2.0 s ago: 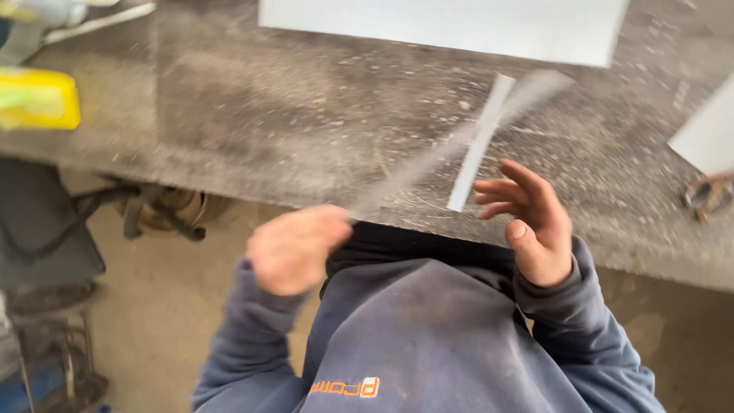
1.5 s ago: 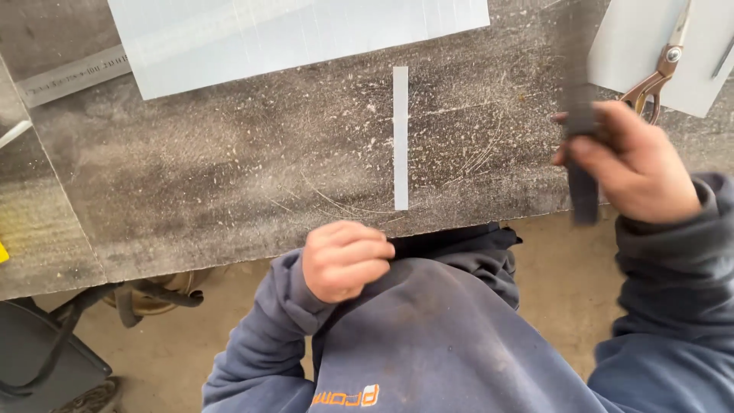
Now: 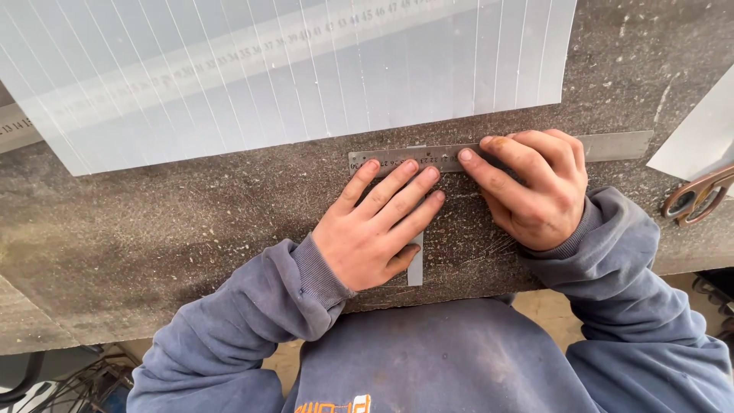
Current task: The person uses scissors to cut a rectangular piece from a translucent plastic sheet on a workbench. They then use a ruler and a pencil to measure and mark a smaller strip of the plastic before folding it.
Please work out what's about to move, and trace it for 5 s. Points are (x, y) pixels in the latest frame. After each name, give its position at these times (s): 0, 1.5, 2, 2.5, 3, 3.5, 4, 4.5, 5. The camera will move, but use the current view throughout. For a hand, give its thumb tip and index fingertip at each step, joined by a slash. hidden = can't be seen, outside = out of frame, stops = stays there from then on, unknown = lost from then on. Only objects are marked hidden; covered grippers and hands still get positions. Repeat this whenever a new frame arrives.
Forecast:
short steel ruler: (500, 153) (493, 150) (499, 153) (524, 148) (524, 138) (512, 139) stops
narrow translucent plastic strip: (416, 235) (415, 229) (419, 220) (434, 223) (431, 218) (427, 220) stops
thin metal scribing rod (pencil): hidden hidden hidden hidden (544, 94) (530, 104) stops
left hand: (414, 242)/(442, 192) (419, 247)/(447, 195) (423, 245)/(447, 191) (432, 238)/(458, 183) (427, 233)/(451, 178) (423, 229)/(452, 177) stops
right hand: (479, 175)/(465, 154) (673, 144)/(688, 116) outside unknown

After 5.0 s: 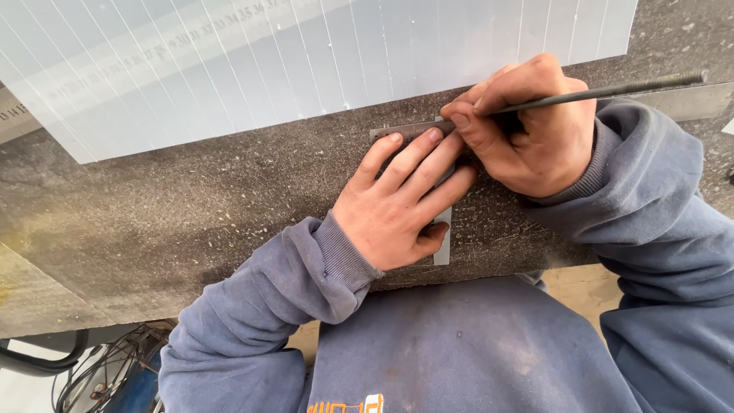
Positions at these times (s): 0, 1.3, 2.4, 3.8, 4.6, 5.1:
short steel ruler: (550, 123) (544, 122) (547, 123) (551, 176) (526, 234) (520, 227)
narrow translucent plastic strip: (443, 210) (439, 214) (439, 216) (425, 210) (348, 231) (382, 239)
thin metal scribing rod (pencil): (573, 96) (570, 91) (574, 91) (686, 114) (628, 257) (561, 283)
left hand: (435, 222)/(469, 169) (434, 219)/(468, 168) (435, 221)/(468, 169) (421, 239)/(433, 214) (322, 229)/(325, 203) (374, 243)/(378, 214)
right hand: (451, 112)/(489, 95) (457, 113)/(490, 96) (456, 113)/(491, 95) (618, 123)/(599, 118) (564, 266)/(557, 264) (541, 258)/(545, 252)

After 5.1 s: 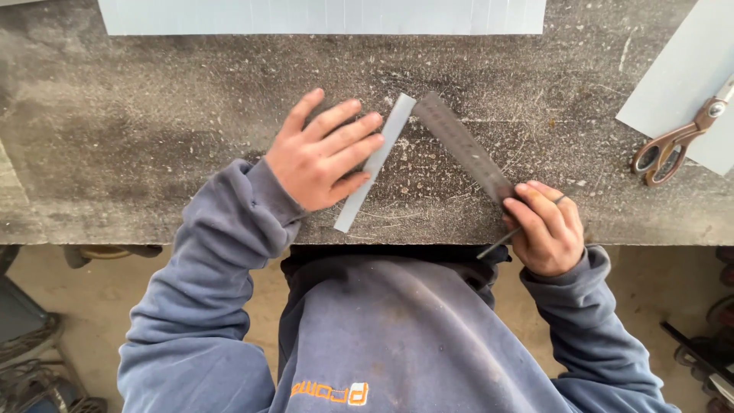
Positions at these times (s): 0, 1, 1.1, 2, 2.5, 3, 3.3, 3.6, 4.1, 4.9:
short steel ruler: (491, 178) (492, 121) (492, 118) (498, 120) (499, 118) (494, 115) stops
narrow translucent plastic strip: (375, 163) (404, 154) (405, 155) (411, 154) (412, 152) (414, 152) (414, 152) (413, 153) (415, 151) (415, 147)
thin metal scribing rod (pencil): (522, 228) (549, 111) (551, 105) (553, 105) (595, 113) (535, 72) (533, 77) (533, 78) (532, 88) (545, 87)
left hand: (366, 170)/(378, 134) (396, 159)/(436, 116) (399, 159)/(439, 117) (402, 154)/(447, 115) (402, 156)/(447, 109) (404, 158)/(446, 111) (403, 156)/(447, 109) (403, 157)/(447, 111) (404, 155)/(447, 112) (403, 150)/(448, 107)
right hand: (505, 209)/(511, 197) (519, 148)/(490, 123) (518, 147)/(491, 122) (521, 148)/(496, 121) (581, 101)/(553, 85) (455, 69)/(482, 70) (455, 69)/(480, 71) (455, 71)/(480, 71) (454, 73)/(483, 76) (461, 76)/(488, 76)

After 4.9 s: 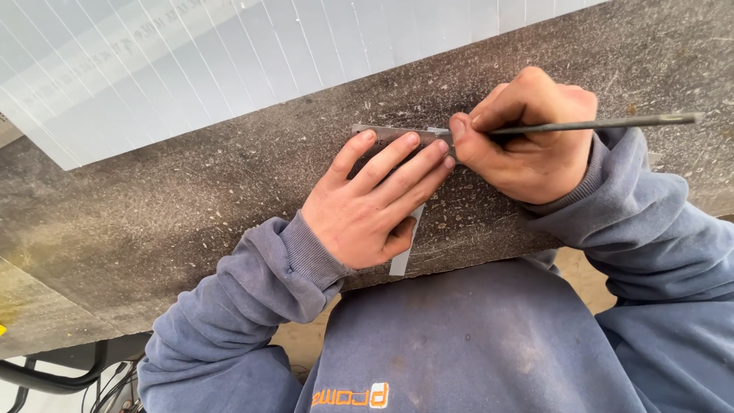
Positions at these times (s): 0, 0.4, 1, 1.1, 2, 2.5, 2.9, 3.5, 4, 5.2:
thin metal scribing rod (pencil): (573, 125) (595, 112) (584, 121) (582, 119) (571, 113) (573, 124) (563, 123) stops
right hand: (456, 121)/(491, 118) (473, 108)/(512, 109) (466, 113)/(499, 113) (464, 113)/(498, 113) (456, 115)/(490, 108) (457, 120)/(489, 117) (449, 121)/(482, 119) stops

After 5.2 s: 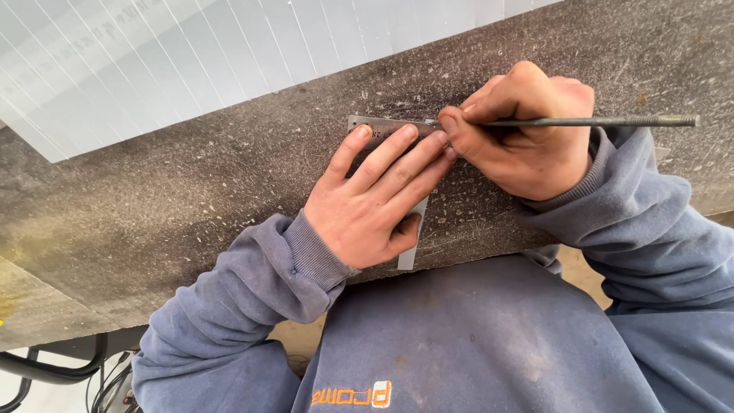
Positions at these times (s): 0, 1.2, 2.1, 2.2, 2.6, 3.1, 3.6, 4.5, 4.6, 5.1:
short steel ruler: (507, 145) (510, 146) (507, 143) (509, 144) (522, 108) (513, 100) (534, 103) stops
narrow translucent plastic strip: (420, 204) (422, 206) (424, 205) (424, 205) (401, 187) (330, 231) (323, 294) (428, 209) (425, 211) (423, 212)
thin metal scribing rod (pencil): (568, 122) (575, 125) (579, 119) (591, 115) (607, 69) (508, 110) (626, 70) stops
left hand: (411, 207)/(447, 153) (411, 210)/(451, 155) (413, 210)/(451, 153) (413, 209)/(451, 151) (372, 229)/(402, 190) (388, 268)/(365, 233) (355, 296)/(361, 294) (430, 161)/(420, 138) (428, 160)/(420, 140) (428, 156)/(421, 135)
right hand: (447, 118)/(482, 113) (454, 119)/(486, 114) (452, 116)/(488, 112) (457, 113)/(493, 108) (482, 73)/(508, 72) (552, 85)/(524, 92) (447, 187)/(435, 182) (445, 150)/(446, 131) (445, 147)/(445, 130) (444, 143)/(448, 125)

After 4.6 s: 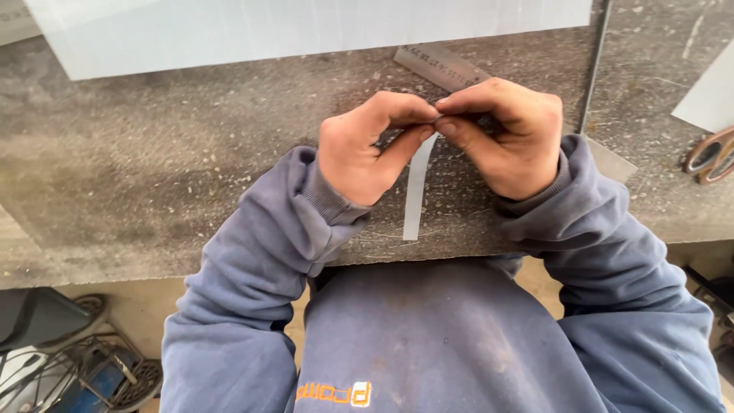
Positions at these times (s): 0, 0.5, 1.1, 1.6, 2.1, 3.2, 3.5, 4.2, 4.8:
narrow translucent plastic strip: (417, 176) (415, 177) (417, 180) (420, 179) (452, 182) (431, 126) (428, 126) (530, 61) (480, 154)
left hand: (427, 129)/(426, 106) (427, 125)/(427, 102) (429, 125)/(430, 106) (444, 142)/(444, 112) (446, 141)/(441, 122) (423, 120)/(420, 113) (420, 124)/(424, 114) (357, 74)/(352, 68) (427, 138)/(429, 92)
right hand: (442, 121)/(445, 104) (441, 117)/(448, 100) (446, 116)/(452, 106) (477, 126)/(491, 122) (455, 126)/(467, 122) (442, 128)/(440, 109) (438, 133)/(438, 111) (621, 64)/(621, 27) (526, 105)/(517, 79)

